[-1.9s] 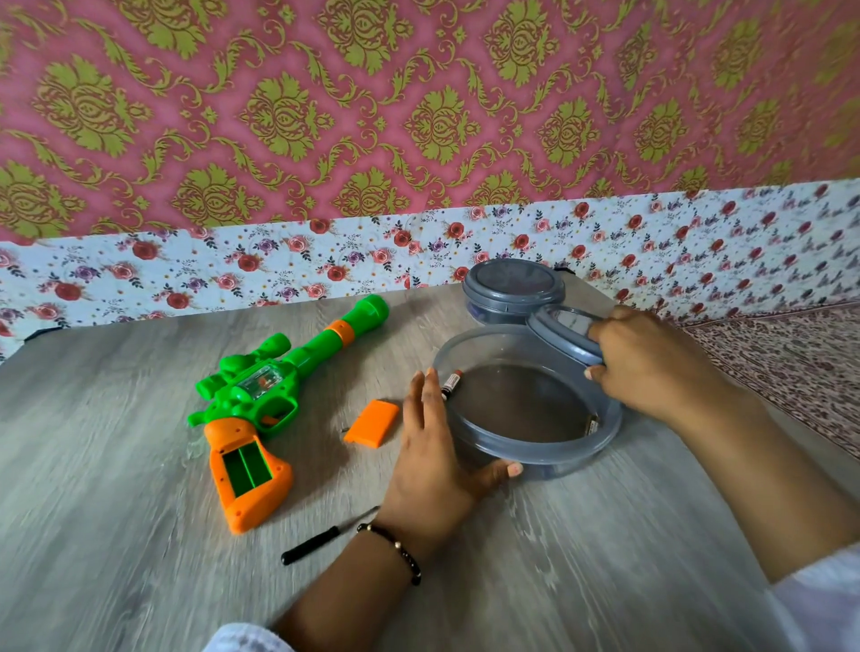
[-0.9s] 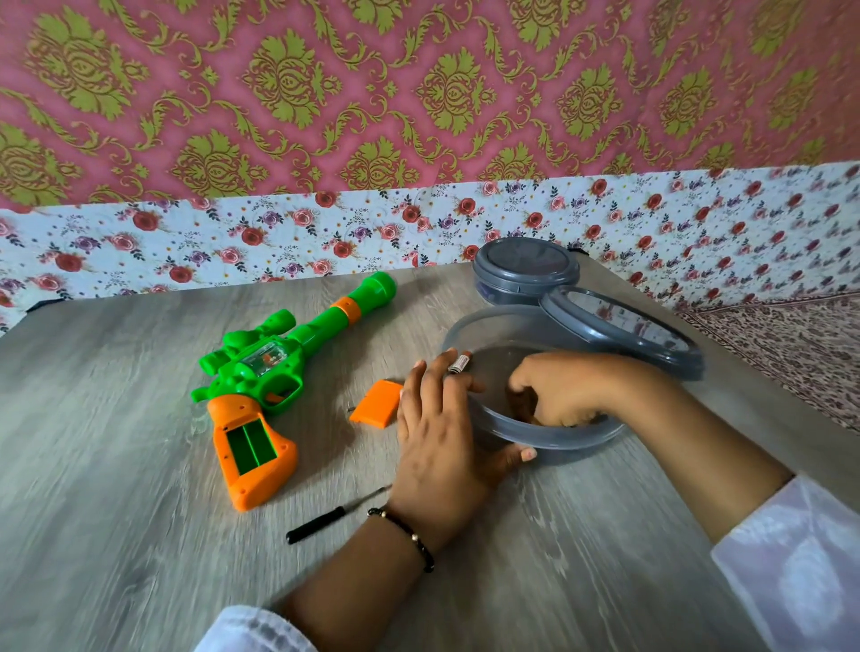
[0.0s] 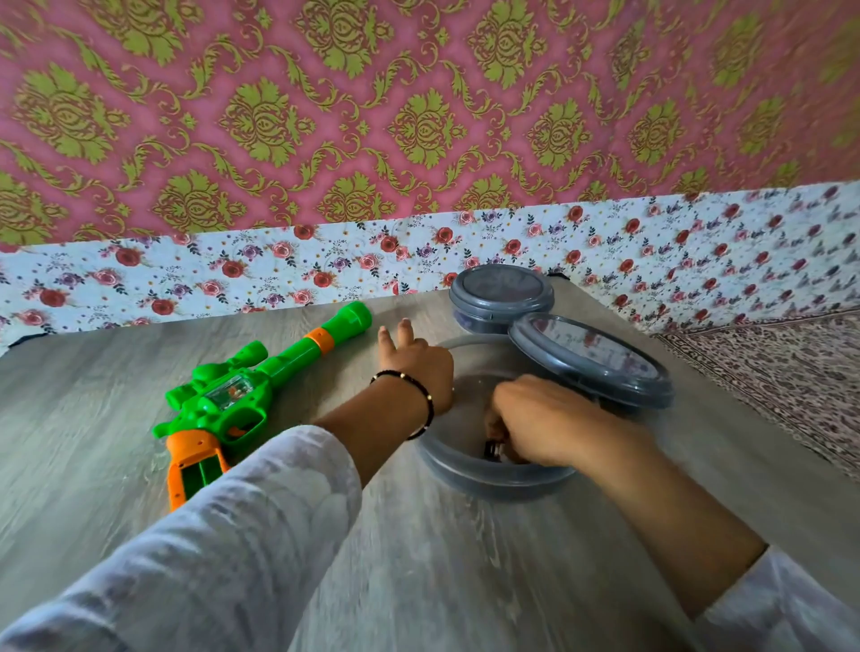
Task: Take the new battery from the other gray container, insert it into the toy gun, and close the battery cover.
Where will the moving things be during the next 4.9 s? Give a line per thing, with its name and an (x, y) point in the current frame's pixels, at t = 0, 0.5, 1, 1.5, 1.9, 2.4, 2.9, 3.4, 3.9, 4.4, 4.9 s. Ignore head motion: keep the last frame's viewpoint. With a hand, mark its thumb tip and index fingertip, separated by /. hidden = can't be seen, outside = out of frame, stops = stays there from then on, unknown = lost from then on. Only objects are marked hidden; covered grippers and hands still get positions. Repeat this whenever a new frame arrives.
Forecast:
green and orange toy gun: (231, 395) (231, 395) (231, 395) (231, 395) (231, 395) (231, 395) (231, 395) (231, 395) (229, 396) (229, 382) (247, 359)
white and black AA battery: (444, 384) (455, 379) (359, 355) (348, 405) (338, 444) (327, 491) (335, 517) (337, 489) (326, 498) stops
copper and black AA battery: hidden hidden hidden hidden hidden (364, 522) (360, 502) (356, 485) (342, 494) stops
copper and black AA battery: (494, 449) (490, 444) (412, 368) (325, 458) (339, 444) (379, 498) (365, 464) (374, 481) (367, 491) (360, 498) (363, 502)
left hand: (442, 383)/(429, 363) (449, 374)/(428, 358) (373, 356)/(346, 378) (324, 475)/(311, 491) (337, 475)/(320, 479) (332, 468)/(338, 456) (333, 476)/(337, 458) (348, 491)/(345, 456) (223, 441)/(149, 450) (215, 438)/(188, 467) (234, 399)/(229, 397)
right hand: (506, 436)/(492, 429) (499, 433)/(483, 438) (410, 391)/(407, 374) (336, 463)/(344, 473) (337, 454)/(345, 450) (385, 491)/(372, 487) (367, 465)/(365, 448) (354, 519)/(349, 473) (340, 526)/(346, 461) (321, 518)/(352, 463) (344, 502)/(350, 475)

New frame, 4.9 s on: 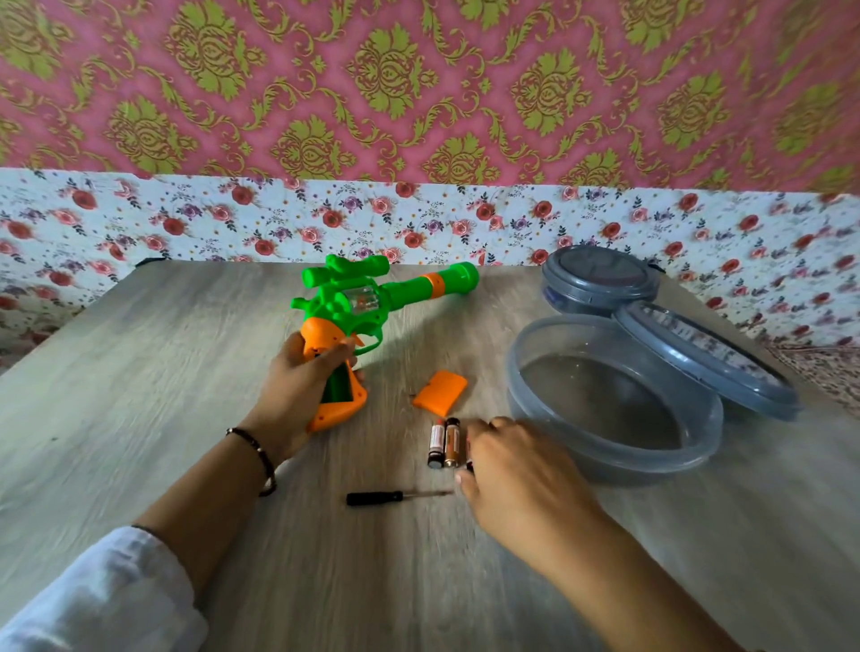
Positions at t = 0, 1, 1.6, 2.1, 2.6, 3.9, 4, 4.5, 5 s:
copper and black AA battery: (453, 442) (453, 442) (453, 442) (453, 442) (453, 442) (453, 442) (448, 445) (451, 431) (332, 373)
copper and black AA battery: (469, 457) (352, 342) (344, 379) (341, 386) (340, 387) (343, 385) (343, 385) (344, 385) hidden
left hand: (350, 341)/(342, 338) (301, 320)/(347, 326) (309, 316)/(351, 322) (322, 326)/(346, 332) (322, 326)/(347, 330) (322, 326)/(344, 333) (320, 325)/(342, 330) (322, 325)/(346, 333) (298, 318)/(357, 332)
right hand: (452, 453)/(456, 430) (344, 369)/(340, 311) (361, 380)/(347, 365) (364, 380)/(342, 365) (365, 374)/(348, 376) (445, 456)/(456, 403) (446, 469)/(456, 417) (449, 446)/(462, 413) (326, 388)/(331, 334)

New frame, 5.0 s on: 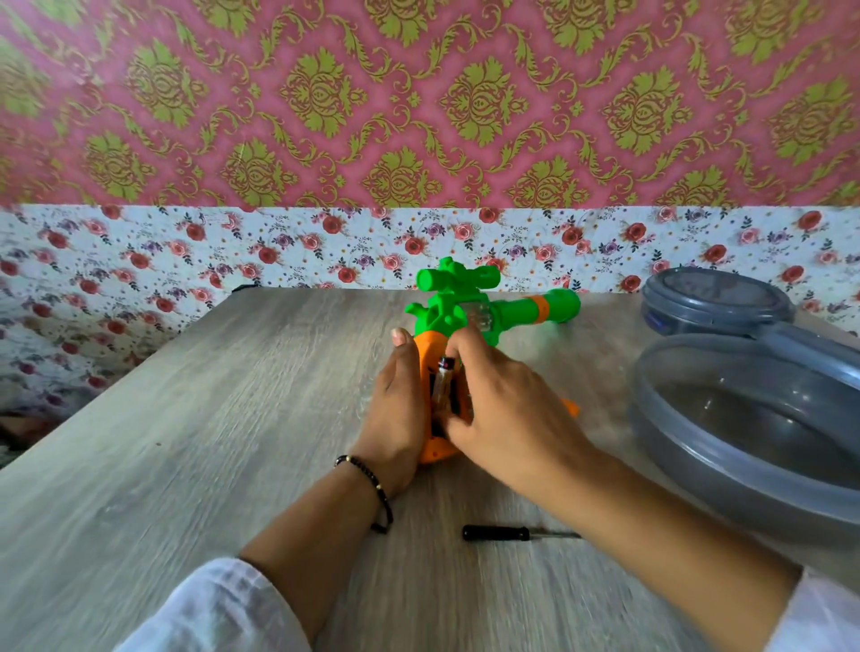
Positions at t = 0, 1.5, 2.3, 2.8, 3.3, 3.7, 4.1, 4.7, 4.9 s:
green and orange toy gun: (460, 317) (455, 325) (463, 324) (481, 321) (478, 322) (472, 323) (470, 324) (461, 325) (463, 324)
white and black AA battery: (562, 483) (562, 483) (562, 483) (562, 483) (562, 483) (559, 476) (533, 450) (449, 406) (447, 399)
copper and black AA battery: (442, 384) (438, 408) (440, 403) hidden hidden hidden hidden hidden hidden
copper and black AA battery: hidden (445, 394) (451, 399) (460, 402) (469, 406) (463, 402) (463, 402) hidden hidden
left hand: (403, 327)/(458, 347) (394, 325)/(452, 353) (400, 325)/(455, 342) (446, 366)/(472, 361) (457, 372)/(464, 360) (459, 364)/(463, 359) (447, 366)/(455, 360) (441, 369)/(453, 370) (433, 361)/(455, 365)
right hand: (434, 401)/(441, 341) (448, 439)/(462, 428) (467, 428)/(502, 424) (445, 372)/(503, 397) (475, 376)/(521, 388) (558, 507)/(566, 452) (522, 491)/(547, 448) (436, 436)/(456, 415) (440, 414)/(445, 408)

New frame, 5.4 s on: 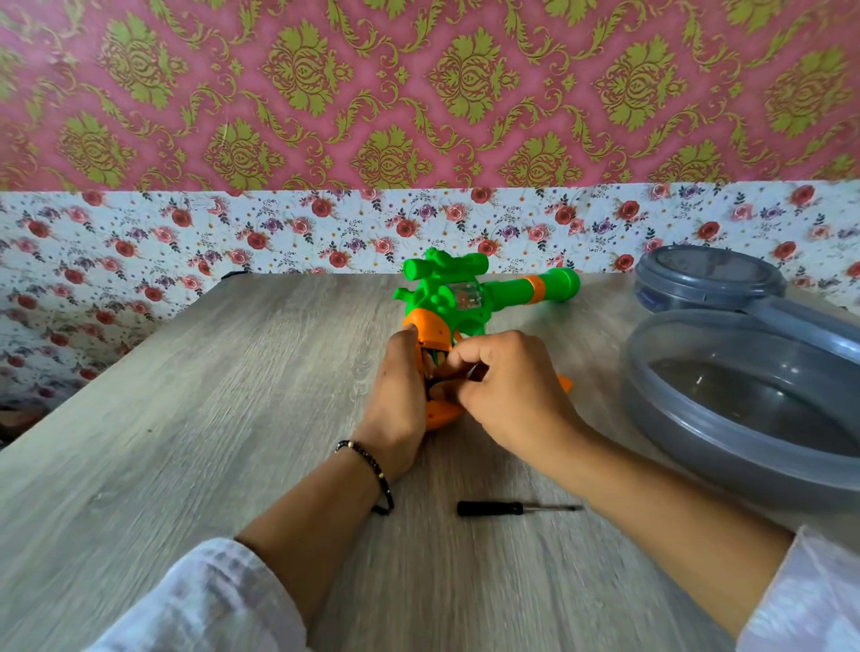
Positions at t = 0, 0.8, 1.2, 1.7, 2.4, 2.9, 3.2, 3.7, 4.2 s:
green and orange toy gun: (453, 304) (450, 306) (452, 305) (452, 305) (462, 298) stops
orange battery cover: (564, 384) (564, 384) (538, 393) (542, 388) (432, 367) (438, 365) stops
tiny screw: (511, 398) (511, 398) (511, 398) hidden hidden hidden hidden hidden (514, 372)
left hand: (415, 328)/(463, 365) (397, 317)/(447, 335) (393, 313)/(428, 324) (390, 311)/(442, 331) (403, 314)/(464, 326) (409, 335)/(451, 316) (418, 335)/(451, 315) (426, 337)/(438, 313) (411, 315)/(441, 314)
right hand: (436, 388)/(435, 383) (536, 312)/(492, 307) (522, 411)/(530, 370) (530, 412)/(540, 359) (453, 377)/(441, 359) (477, 360)/(438, 354) (483, 362)/(446, 355) (515, 331)/(490, 321) (521, 370)/(514, 376)

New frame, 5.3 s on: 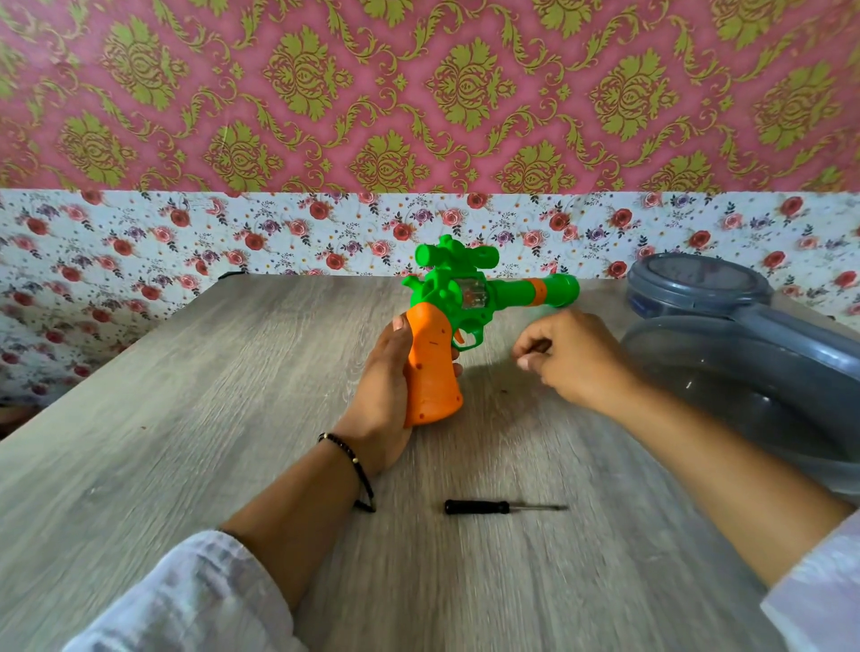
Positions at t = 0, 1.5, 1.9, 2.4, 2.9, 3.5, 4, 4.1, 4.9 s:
green and orange toy gun: (458, 301) (459, 300) (459, 301) (451, 304) (443, 306) (449, 293) (445, 286) stops
small black screwdriver: (503, 507) (503, 507) (503, 507) (503, 507) (480, 505) (451, 372) (441, 339) stops
tiny screw: (517, 360) (425, 363) (427, 366) (421, 370) (407, 359) (411, 367) stops
left hand: (405, 319)/(433, 316) (405, 311)/(455, 331) (403, 309)/(452, 333) (399, 309)/(456, 336) (377, 307)/(443, 325) (380, 306)/(452, 318) (375, 307)/(446, 314) (375, 306)/(444, 313) (389, 307)/(448, 316)
right hand: (520, 356)/(509, 355) (430, 363)/(423, 359) (435, 366)/(431, 365) (446, 382)/(422, 382) (475, 553)/(478, 504) (431, 377)/(454, 378) (438, 345)/(433, 336) stops

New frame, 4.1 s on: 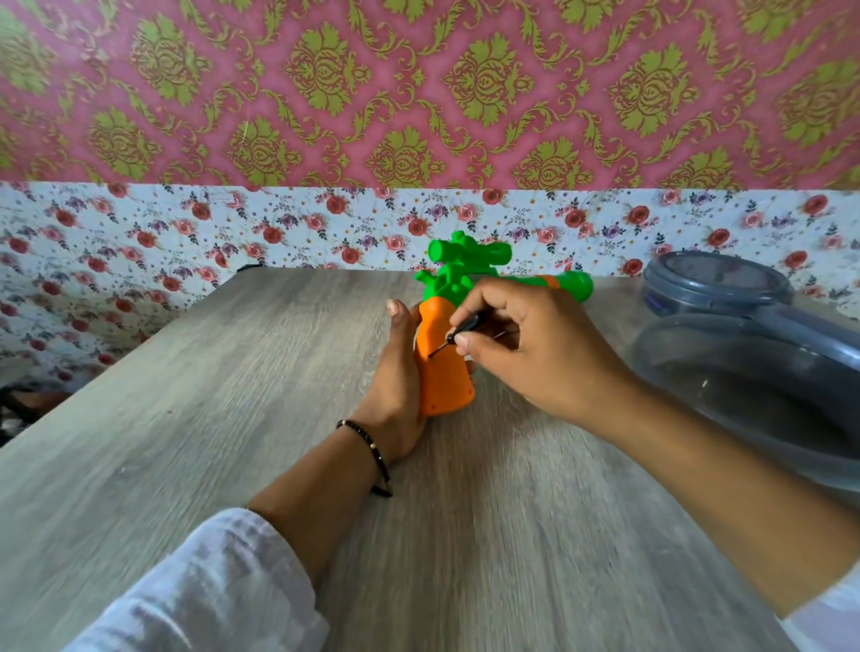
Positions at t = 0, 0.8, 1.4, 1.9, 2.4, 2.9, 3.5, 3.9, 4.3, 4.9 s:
green and orange toy gun: (460, 280) (456, 281) (466, 283) (469, 285) (468, 292) (475, 290) stops
small black screwdriver: (458, 332) (459, 334) (447, 350) (444, 355) (453, 353) (462, 346) (464, 352) (436, 362) stops
left hand: (393, 298)/(460, 307) (406, 300)/(464, 310) (411, 301)/(470, 309) (412, 300)/(471, 309) (411, 302)/(474, 315) stops
right hand: (455, 336)/(450, 327) (455, 338)/(450, 332) (443, 336)/(467, 337) (441, 341)/(478, 339) (442, 358)/(467, 348) (428, 344)/(464, 333) (430, 356)/(462, 335) (443, 370)/(477, 352) (461, 372)/(451, 329) (473, 390)/(471, 372)

